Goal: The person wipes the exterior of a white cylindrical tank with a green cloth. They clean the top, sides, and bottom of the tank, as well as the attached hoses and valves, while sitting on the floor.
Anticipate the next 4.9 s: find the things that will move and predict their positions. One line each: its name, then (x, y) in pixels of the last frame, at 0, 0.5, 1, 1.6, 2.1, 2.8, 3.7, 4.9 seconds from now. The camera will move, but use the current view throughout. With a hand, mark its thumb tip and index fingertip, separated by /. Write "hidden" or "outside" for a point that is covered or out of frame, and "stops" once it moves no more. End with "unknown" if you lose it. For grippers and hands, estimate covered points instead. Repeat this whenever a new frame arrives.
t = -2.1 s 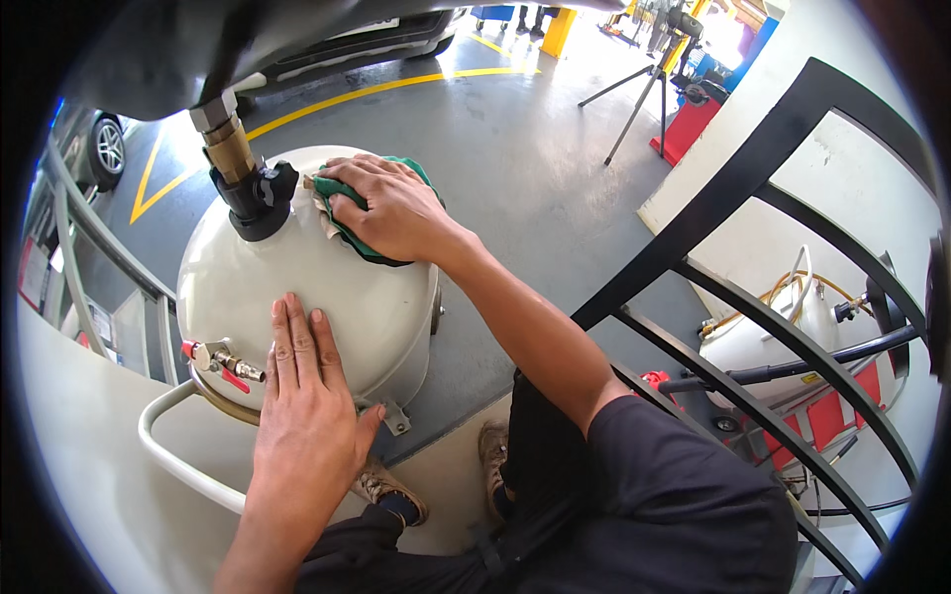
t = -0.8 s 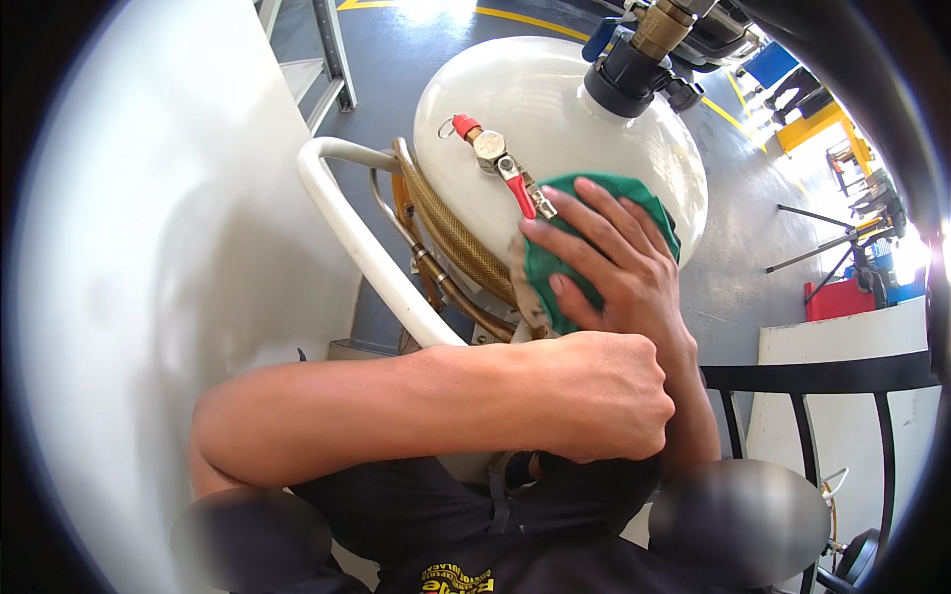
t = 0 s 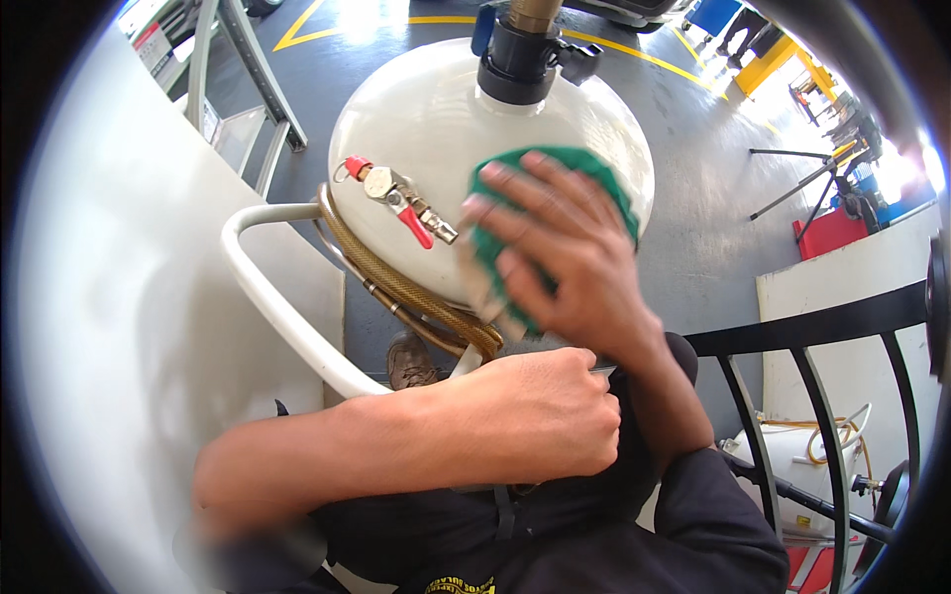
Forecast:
green cloth: (547, 226) (553, 201) (592, 189) (592, 185) (591, 179) (592, 187) (600, 191) (599, 191)
left hand: (567, 430)/(571, 414) (560, 445)/(575, 410) (509, 280)/(509, 192) (505, 327)/(517, 204) unknown
right hand: (512, 254)/(478, 208) (492, 243)/(474, 177) (528, 231)/(525, 165) (554, 198)/(537, 141) (555, 183)/(539, 126) (547, 197)/(531, 139) (555, 195)/(545, 135) (555, 202)/(543, 140)

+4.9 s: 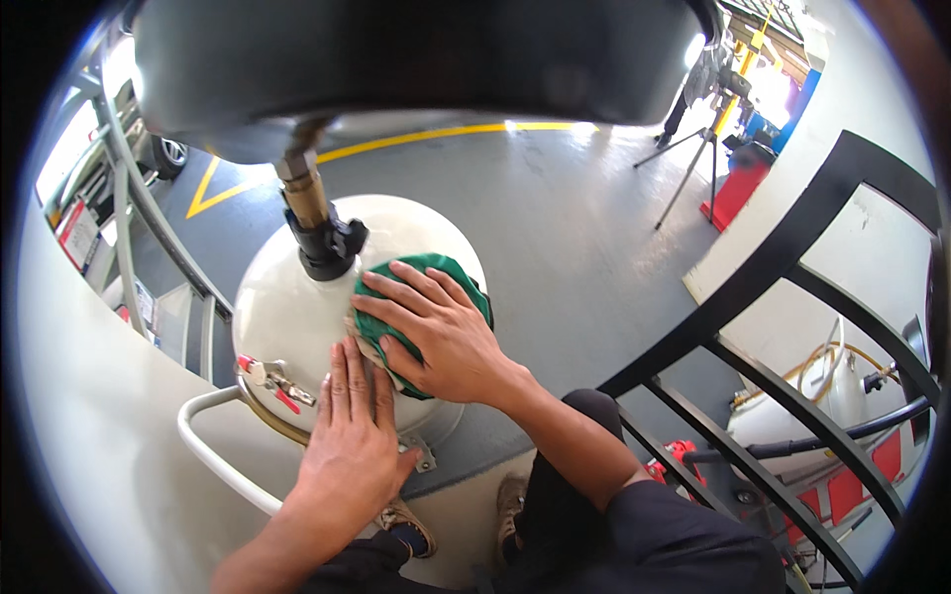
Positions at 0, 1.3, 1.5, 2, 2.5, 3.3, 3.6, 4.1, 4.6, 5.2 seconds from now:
green cloth: (421, 316) (419, 313) (419, 312) (421, 310) (428, 289) (423, 306) (422, 309) (420, 310) (407, 204) (427, 285)
left hand: (415, 453)/(368, 359) (416, 444)/(373, 353) (418, 444)/(374, 355) (421, 438)/(380, 357) (414, 427)/(384, 351) (421, 434)/(383, 351) (420, 437)/(383, 353) stops

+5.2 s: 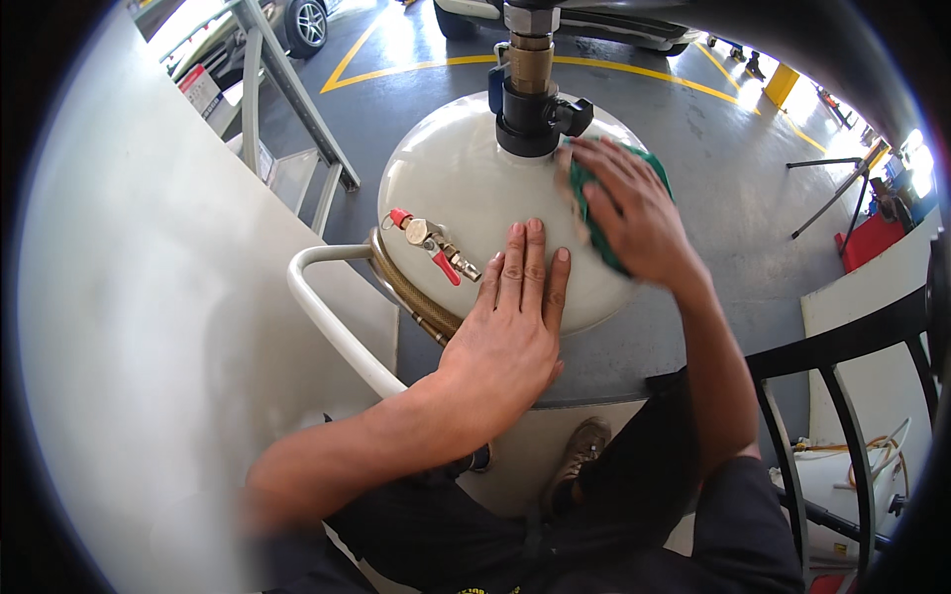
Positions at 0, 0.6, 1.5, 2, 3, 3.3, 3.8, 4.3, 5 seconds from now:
green cloth: (615, 200) (622, 191) (641, 236) (630, 142) (603, 174) (608, 246) (605, 124) (608, 250) (611, 242)
right hand: (588, 192)/(578, 151) (597, 183)/(591, 143) (622, 239)/(612, 190) (621, 119)/(611, 107) (585, 146)/(568, 127) (591, 254)/(564, 212) (569, 96)/(558, 87) (580, 252)/(566, 203) (582, 234)/(575, 184)

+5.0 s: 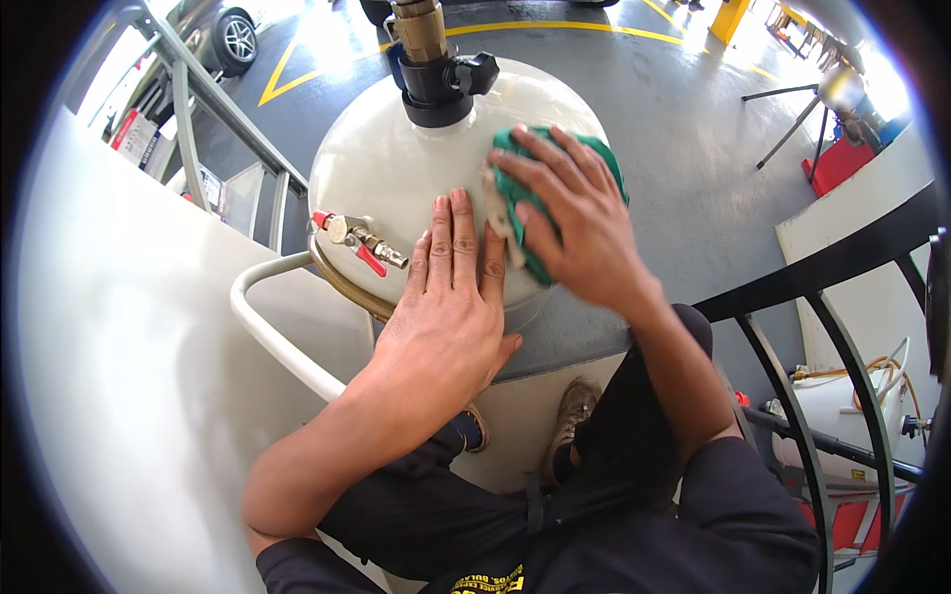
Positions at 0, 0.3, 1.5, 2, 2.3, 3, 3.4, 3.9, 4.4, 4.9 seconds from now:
green cloth: (551, 198) (569, 148) (575, 262) (604, 197) (588, 230) (598, 200) (596, 199) (592, 227) (589, 235) (532, 254)
left hand: (513, 328)/(485, 216) (515, 324)/(493, 208) (497, 323)/(493, 202) stops
right hand: (519, 195)/(502, 143) (563, 138)/(551, 99) (590, 246)/(584, 222) (604, 207)/(606, 167) (590, 232)/(611, 194) (596, 210)/(604, 180) (597, 214)/(604, 174) (590, 233)/(612, 193) (580, 254)/(607, 206) (512, 289)/(498, 257)

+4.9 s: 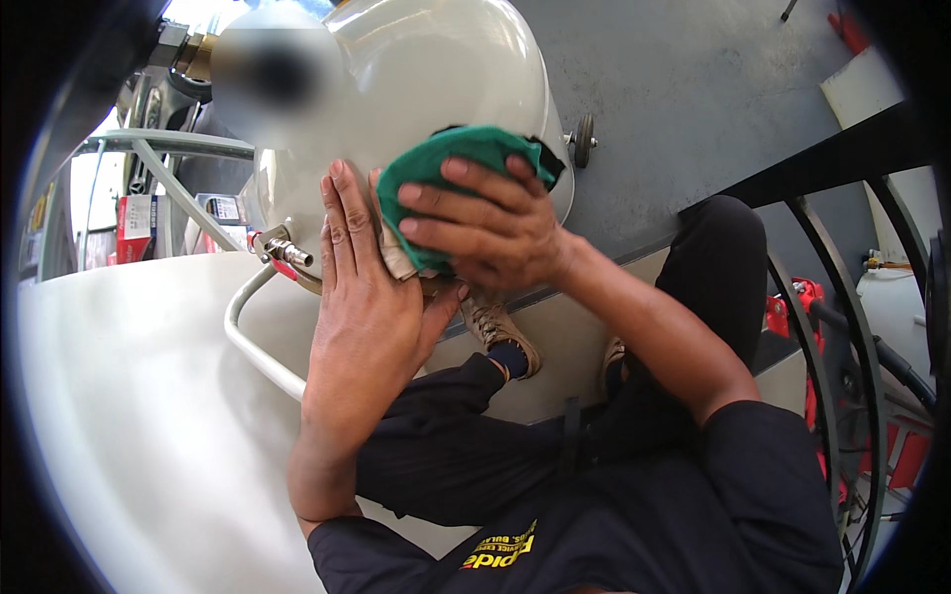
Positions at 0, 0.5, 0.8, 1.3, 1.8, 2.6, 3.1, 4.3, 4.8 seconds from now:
green cloth: (458, 193) (527, 143) (549, 121) (505, 183) (504, 185) (549, 137) (529, 118) (419, 152) (368, 179)
right hand: (451, 237)/(412, 216) (527, 142)/(525, 97) (546, 113)/(554, 92) (512, 162)/(524, 148) (505, 173)/(513, 162) (542, 106)/(552, 95) (524, 84)/(536, 69) (408, 182)/(364, 143) (356, 203)/(323, 171)

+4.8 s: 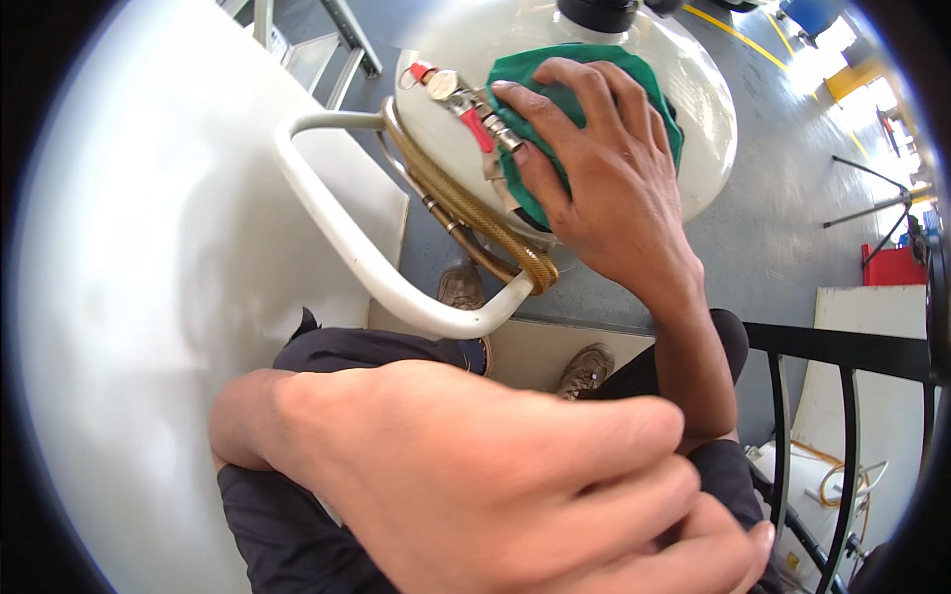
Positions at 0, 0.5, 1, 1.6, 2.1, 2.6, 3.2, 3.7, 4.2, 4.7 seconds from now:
green cloth: (576, 126) (623, 104) (625, 109) (583, 139) (567, 192) (576, 191) (511, 285) (705, 180) (714, 181) (672, 127)
left hand: (641, 502)/(676, 499) (547, 297)/(591, 284) (542, 314)/(589, 296) (532, 276)/(590, 272) (475, 108)/(560, 114) (510, 124)/(589, 136) (444, 95)/(524, 99) (436, 102)/(518, 92) (413, 86)/(493, 72) (348, 115)/(395, 82)
right hand: (545, 133)/(536, 81) (590, 92)/(594, 50) (592, 98)/(592, 56) (536, 187)/(526, 131) (512, 232)/(499, 214) (515, 249)/(533, 190) (483, 311)/(490, 287) (682, 166)/(711, 146) (703, 173)/(716, 146) (632, 135)/(646, 83)

